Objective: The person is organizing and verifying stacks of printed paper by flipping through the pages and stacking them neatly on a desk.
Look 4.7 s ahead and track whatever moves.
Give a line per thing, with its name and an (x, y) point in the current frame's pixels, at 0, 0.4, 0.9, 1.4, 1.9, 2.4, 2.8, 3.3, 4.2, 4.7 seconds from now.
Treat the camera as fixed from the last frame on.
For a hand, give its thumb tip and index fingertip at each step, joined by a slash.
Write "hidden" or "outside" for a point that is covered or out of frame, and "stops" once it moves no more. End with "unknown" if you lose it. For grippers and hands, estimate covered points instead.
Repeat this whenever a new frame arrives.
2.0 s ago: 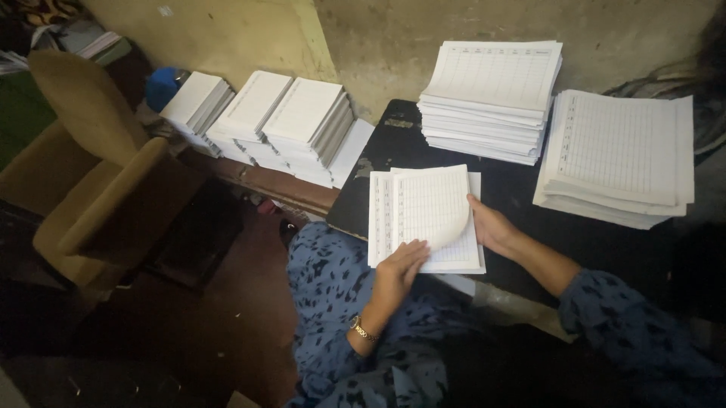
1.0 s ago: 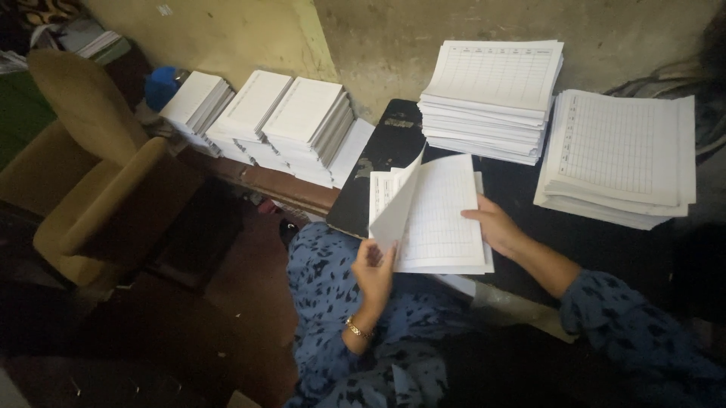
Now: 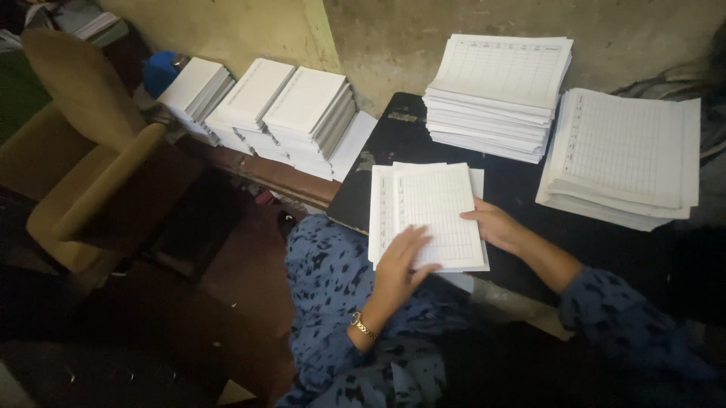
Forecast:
left hand: (441, 266)/(431, 236) (436, 260)/(437, 256) (434, 254)/(422, 255) (379, 246)/(383, 238) (410, 245)/(410, 225) (442, 267)/(439, 254) (439, 264)/(437, 250) (425, 249)/(423, 248) (389, 252)/(396, 243) (406, 248)/(399, 219)
right hand: (458, 213)/(454, 194) (472, 190)/(451, 199) (475, 184)/(457, 196) (478, 197)/(480, 180) (489, 194)/(493, 173) (471, 197)/(464, 196) (483, 181)/(459, 190) (488, 181)/(463, 190) (489, 189)/(492, 162) (467, 207)/(466, 187)

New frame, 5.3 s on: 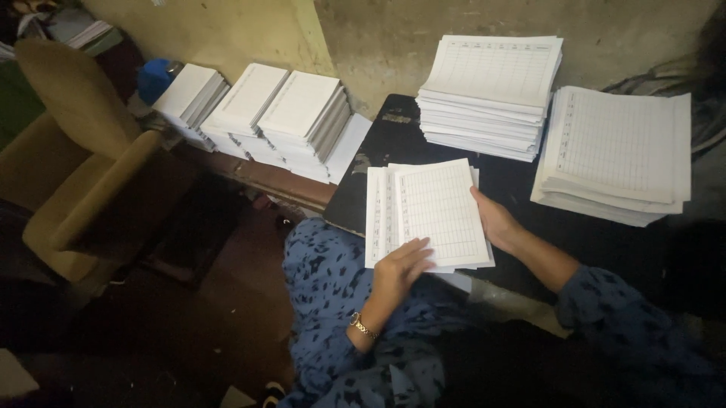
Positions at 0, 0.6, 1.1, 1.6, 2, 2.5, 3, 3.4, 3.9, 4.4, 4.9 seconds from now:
left hand: (432, 266)/(432, 252) (434, 261)/(435, 250) (427, 257)/(420, 241) (432, 255)/(418, 239) (420, 253)/(414, 220) (403, 261)/(414, 231) (402, 264)/(399, 222) (431, 267)/(429, 241) (420, 253)/(419, 249) (420, 253)/(415, 250) (394, 246)/(395, 259)
right hand: (469, 182)/(456, 191) (475, 180)/(457, 189) (480, 181)/(460, 192) (480, 182)/(462, 195) (455, 214)/(462, 189) (495, 180)/(496, 153) (464, 202)/(464, 182) (458, 201)/(460, 188) (472, 183)/(461, 190) (476, 183)/(462, 193) (460, 208)/(464, 182)

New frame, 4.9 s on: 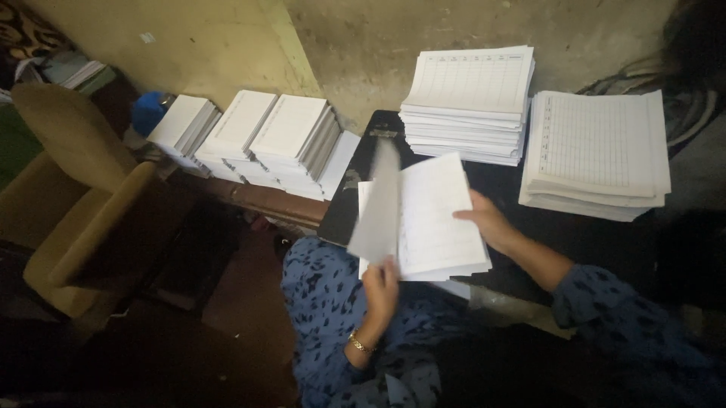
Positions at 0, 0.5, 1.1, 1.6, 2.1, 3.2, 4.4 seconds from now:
small stack of folded printed sheets: (424, 223) (413, 229) (422, 228) (422, 228) (420, 228) (409, 230) (421, 225)
left hand: (389, 259)/(391, 273) (403, 280)/(401, 240) (431, 281)/(425, 252) (433, 280)/(427, 262) (414, 266)/(412, 264) (413, 271)/(406, 247) (426, 276)/(418, 256)
right hand: (450, 217)/(452, 192) (479, 193)/(475, 164) (446, 212)/(446, 199) (447, 200)/(441, 199) (456, 197)/(444, 203) (482, 188)/(481, 159) (448, 195)/(443, 195)

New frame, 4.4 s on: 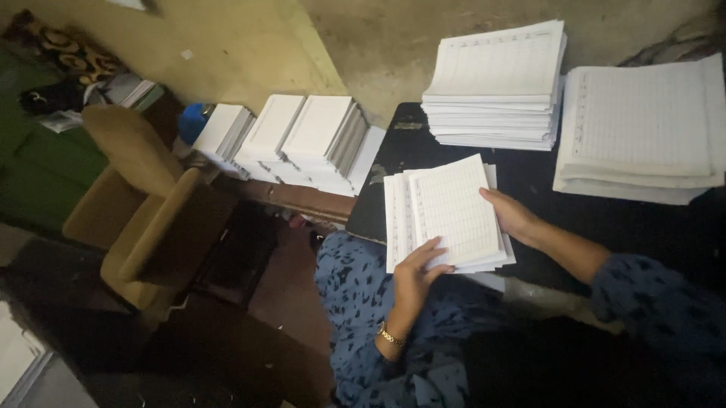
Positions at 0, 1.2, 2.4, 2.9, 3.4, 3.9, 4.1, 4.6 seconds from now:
left hand: (454, 269)/(446, 249) (451, 261)/(424, 234) (426, 248)/(418, 221) (455, 262)/(455, 246) (455, 253)/(449, 249) (430, 247)/(429, 250) (416, 248)/(417, 252) (444, 256)/(444, 229)
right hand: (476, 186)/(472, 186) (469, 217)/(474, 189) (485, 202)/(480, 185) (483, 191)/(469, 191) (489, 182)/(468, 192) (483, 193)/(478, 189) (481, 202)/(482, 185) (528, 160)/(527, 142)

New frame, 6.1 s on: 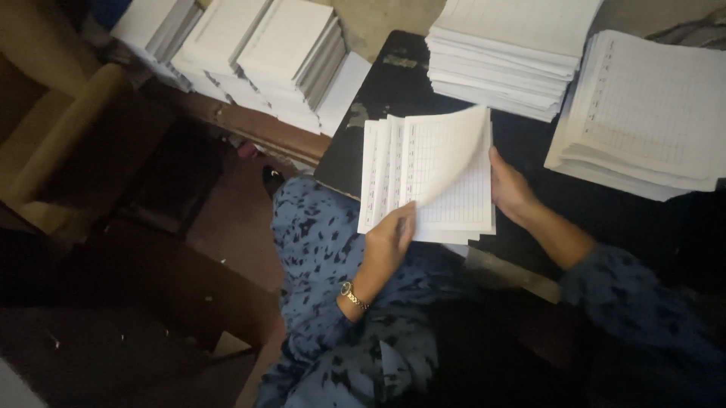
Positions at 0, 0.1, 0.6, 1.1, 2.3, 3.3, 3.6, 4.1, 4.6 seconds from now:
left hand: (417, 216)/(414, 208) (401, 218)/(397, 210) (387, 216)/(397, 188) (396, 219)/(389, 183) (419, 216)/(405, 206) (427, 238)/(427, 205) (425, 227)/(423, 205) (369, 193)/(366, 196) (396, 208)/(398, 204)
right hand: (488, 147)/(481, 154) (486, 152)/(483, 154) (510, 141)/(511, 123) (465, 172)/(461, 157) (488, 145)/(457, 168) (479, 148)/(463, 166) (479, 150)/(464, 165) (474, 158)/(477, 156) (514, 128)/(519, 128)

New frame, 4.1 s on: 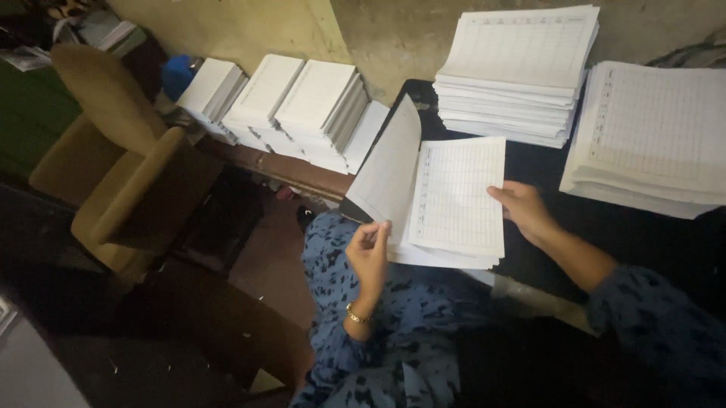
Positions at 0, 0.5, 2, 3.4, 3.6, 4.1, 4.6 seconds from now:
small stack of folded printed sheets: (445, 206) (433, 206) (454, 208) (466, 187) stops
left hand: (385, 224)/(383, 227) (409, 237)/(410, 232) (427, 198)/(413, 185) (436, 244)/(381, 166) (437, 245)/(383, 168) (438, 243)/(386, 169) (438, 237)/(387, 167)
right hand: (487, 188)/(491, 186) (517, 158)/(523, 158) (484, 201)/(542, 158) (497, 226)/(519, 182) (500, 227)/(518, 180) (499, 223)/(516, 177) (501, 228)/(518, 182)

